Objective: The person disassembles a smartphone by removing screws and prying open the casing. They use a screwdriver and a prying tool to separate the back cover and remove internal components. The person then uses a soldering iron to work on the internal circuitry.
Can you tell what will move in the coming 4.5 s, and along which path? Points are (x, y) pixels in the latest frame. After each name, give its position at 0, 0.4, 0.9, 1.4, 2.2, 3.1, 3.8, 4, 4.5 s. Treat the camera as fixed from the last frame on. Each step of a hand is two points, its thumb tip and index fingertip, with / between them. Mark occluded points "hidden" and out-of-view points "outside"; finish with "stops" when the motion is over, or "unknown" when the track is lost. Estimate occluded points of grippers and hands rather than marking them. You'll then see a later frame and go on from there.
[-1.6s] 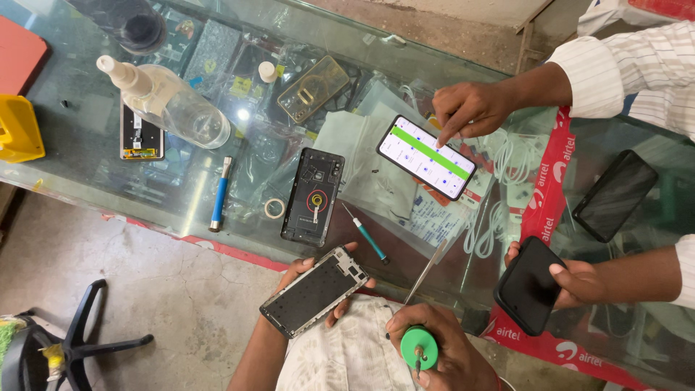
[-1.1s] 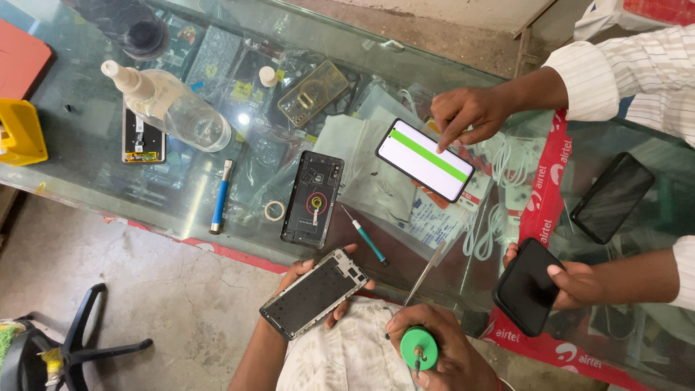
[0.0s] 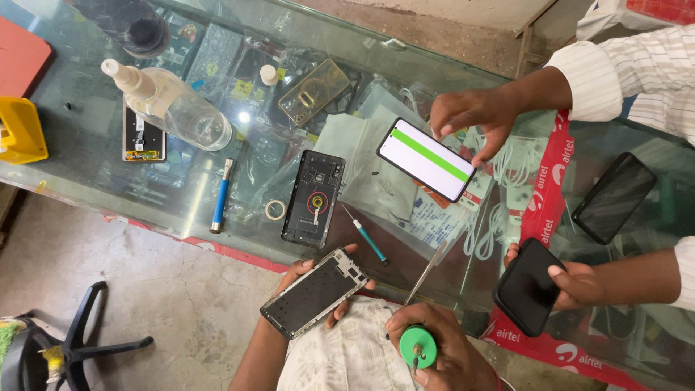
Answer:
smartphone frame with black panel and silver rim: (314, 294) (315, 293) (315, 293) (314, 293) (300, 298) (312, 294) stops
green rotary tool with metal tip: (418, 346) (418, 347) (419, 346) (418, 345) (402, 348) (414, 345) stops
right hand: (420, 370)/(396, 324) (419, 370)/(396, 327) (422, 366)/(396, 322) (423, 368)/(395, 322) (402, 372)/(378, 326) (418, 368)/(392, 322) stops

